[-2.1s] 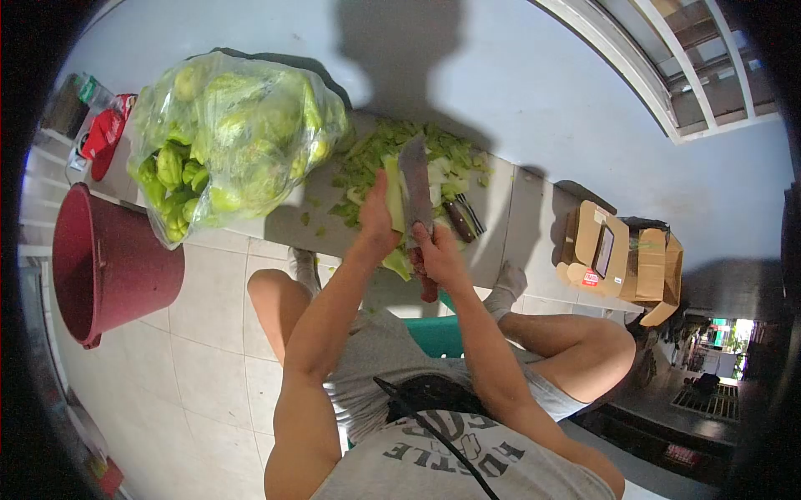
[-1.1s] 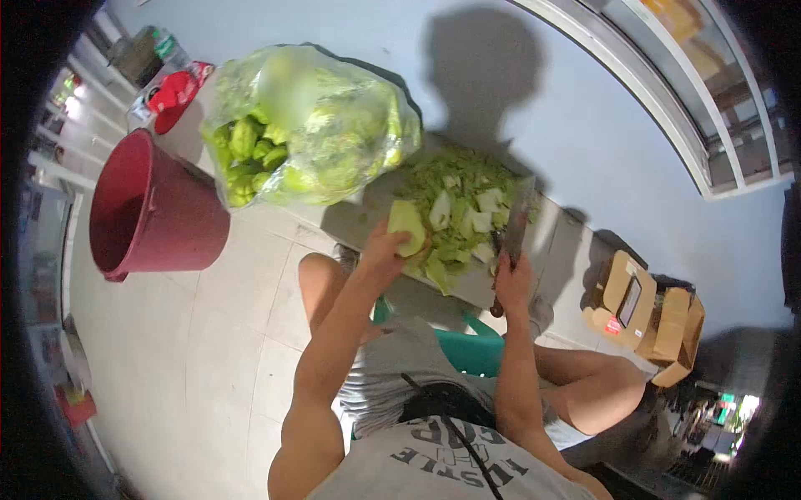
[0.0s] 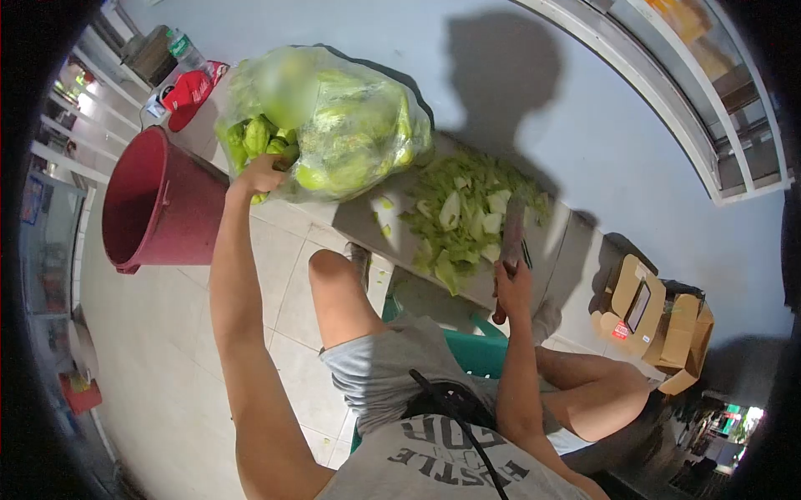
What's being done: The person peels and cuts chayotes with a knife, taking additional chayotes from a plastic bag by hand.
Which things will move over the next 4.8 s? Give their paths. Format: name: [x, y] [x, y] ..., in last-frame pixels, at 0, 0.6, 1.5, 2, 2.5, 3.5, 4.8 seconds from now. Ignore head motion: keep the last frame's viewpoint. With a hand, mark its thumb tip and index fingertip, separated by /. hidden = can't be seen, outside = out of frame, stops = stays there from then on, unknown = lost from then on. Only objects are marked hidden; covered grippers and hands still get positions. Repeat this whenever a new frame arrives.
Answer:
large kitchen knife: [511, 240] [501, 239] [501, 239] [495, 238] [510, 241] [489, 212] [508, 226]
whole green chayote: hidden hidden hidden [272, 179] [271, 165] [470, 225] [442, 220]
left hand: [282, 178]/[286, 160] [283, 173]/[279, 171] [257, 154]/[259, 155] [278, 174]/[273, 162] [264, 159]/[269, 157] [478, 242]/[472, 207] [440, 206]/[452, 206]
right hand: [498, 266]/[504, 264] [492, 263]/[498, 261] [491, 264]/[497, 262] [486, 267]/[493, 266] [498, 267]/[504, 265] [508, 248]/[514, 239] [506, 254]/[511, 251]

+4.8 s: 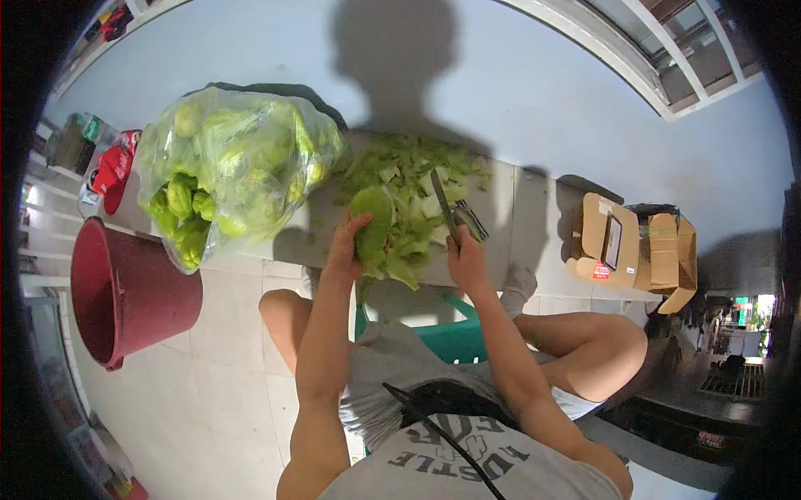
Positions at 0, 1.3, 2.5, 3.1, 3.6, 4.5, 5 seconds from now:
large kitchen knife: [444, 207] [387, 216] [374, 250] [366, 250] [383, 233] [417, 213] [368, 233]
whole green chayote: [370, 225] [385, 210] [377, 224] [380, 227] [385, 231] [369, 222] [368, 223]
left hand: [363, 213]/[378, 206] [392, 242]/[381, 204] [354, 202]/[383, 199] [356, 210]/[373, 206] [366, 211]/[380, 208] [350, 202]/[374, 201] [343, 207]/[371, 204]
right hand: [450, 237]/[455, 232] [432, 234]/[431, 221] [422, 254]/[420, 237] [415, 249]/[414, 241] [429, 242]/[427, 230] [440, 230]/[444, 219] [412, 243]/[414, 232]

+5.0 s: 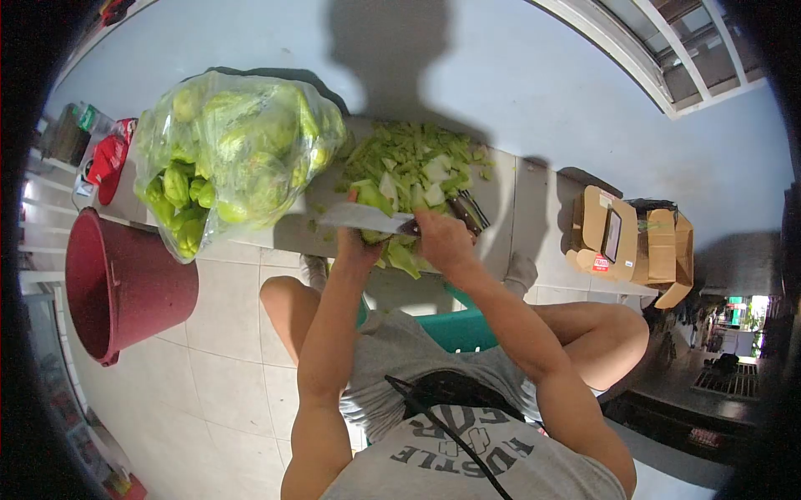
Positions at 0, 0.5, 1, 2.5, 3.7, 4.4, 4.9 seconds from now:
large kitchen knife: [373, 220] [387, 220] [386, 216] [363, 231] [376, 214] [431, 167] [360, 228]
left hand: [348, 192]/[376, 191] [358, 194]/[379, 194] [360, 195]/[383, 194] [335, 204]/[354, 199] [336, 202]/[367, 190] [344, 194]/[375, 183] [343, 193]/[372, 187]
right hand: [417, 230]/[419, 219] [429, 231]/[430, 217] [429, 231]/[428, 211] [406, 233]/[409, 226] [420, 240]/[422, 223] [438, 202]/[447, 183] [409, 243]/[411, 224]

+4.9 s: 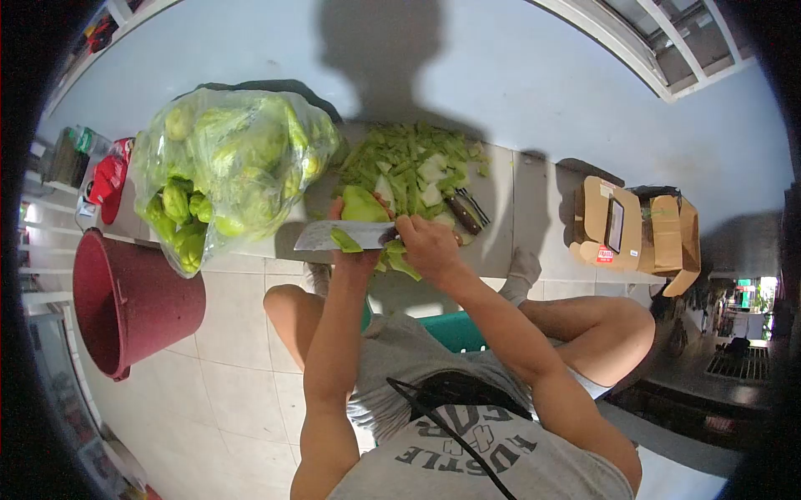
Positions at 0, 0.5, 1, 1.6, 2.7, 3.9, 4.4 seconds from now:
large kitchen knife: [354, 235] [368, 223] [367, 219] [370, 208] [362, 227] [395, 194] [411, 182]
whole green chayote: [363, 214] [359, 215] [365, 220] [374, 229] [364, 209] [374, 228] [358, 215]
left hand: [336, 201]/[364, 193] [336, 202]/[356, 191] [341, 203]/[365, 191] [347, 208]/[371, 197] [338, 204]/[359, 191] [351, 212]/[379, 199] [338, 200]/[359, 190]
right hand: [405, 247]/[405, 228] [415, 236]/[411, 220] [416, 234]/[412, 219] [414, 224]/[414, 209] [410, 233]/[409, 223] [423, 212]/[422, 195] [424, 214]/[430, 198]

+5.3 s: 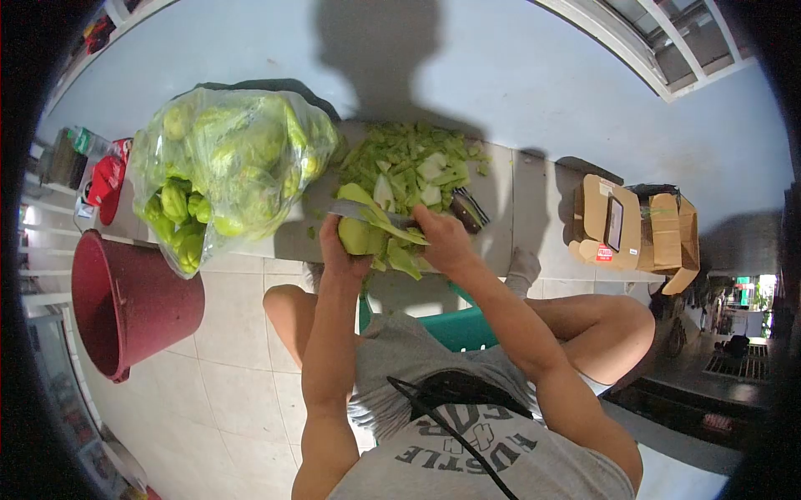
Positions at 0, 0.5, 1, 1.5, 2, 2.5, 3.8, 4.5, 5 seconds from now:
large kitchen knife: [376, 216] [375, 212] [428, 168] [357, 238] [361, 232] [371, 225] [359, 237] [367, 231] [369, 226]
whole green chayote: [360, 221] [367, 223] [361, 221] [358, 213] [355, 215] [362, 220] [351, 206] [347, 215] [358, 216]
left hand: [336, 204]/[358, 198] [345, 206]/[374, 196] [342, 205]/[377, 191] [333, 200]/[361, 193] [330, 201]/[356, 194] [334, 203]/[364, 190] [329, 197]/[354, 187] [320, 206]/[345, 197] [334, 203]/[359, 195]
right hand: [417, 234]/[418, 218] [423, 232]/[425, 214] [429, 202]/[434, 188] [405, 245]/[407, 228] [407, 246]/[409, 231] [415, 248]/[414, 229] [411, 238]/[411, 225] stops

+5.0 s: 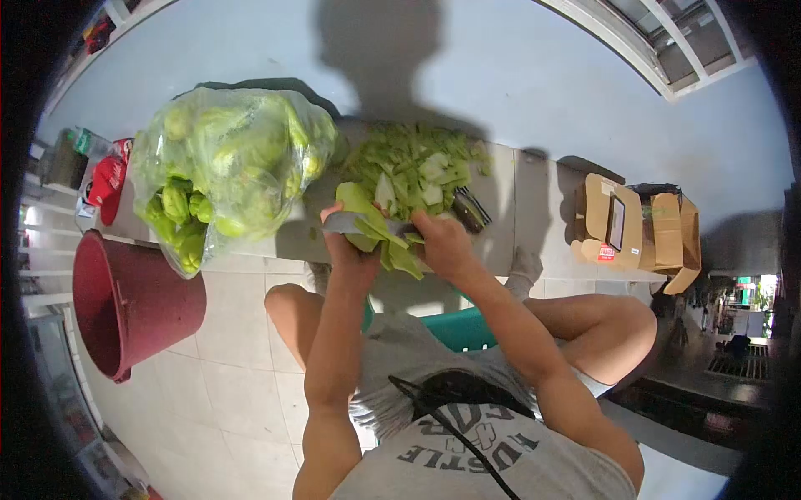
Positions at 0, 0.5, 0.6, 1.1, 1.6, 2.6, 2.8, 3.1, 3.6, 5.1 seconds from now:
large kitchen knife: [370, 226] [366, 202] [366, 200] [420, 174] [356, 238] [378, 192] [420, 179] [420, 175] [356, 233] [431, 176]
whole green chayote: [359, 216] [381, 234] [385, 233] [360, 214] [362, 213] [378, 228] [372, 220] [360, 206] [364, 206] [372, 212]
left hand: [335, 203]/[360, 195] [341, 211]/[372, 199] [352, 211]/[378, 199] [332, 199]/[361, 186] [335, 200]/[362, 191] [353, 204]/[379, 198] [349, 199]/[377, 194] [337, 195]/[359, 185] [346, 201]/[365, 193] [350, 198]/[379, 191]
right hand: [418, 240]/[415, 221] [408, 226]/[409, 207] [409, 219]/[409, 200] [424, 212]/[429, 199] [416, 239]/[410, 225] [418, 217]/[418, 197] [423, 201]/[426, 182] [426, 207]/[435, 204] [408, 237]/[405, 223] [445, 200]/[450, 195]

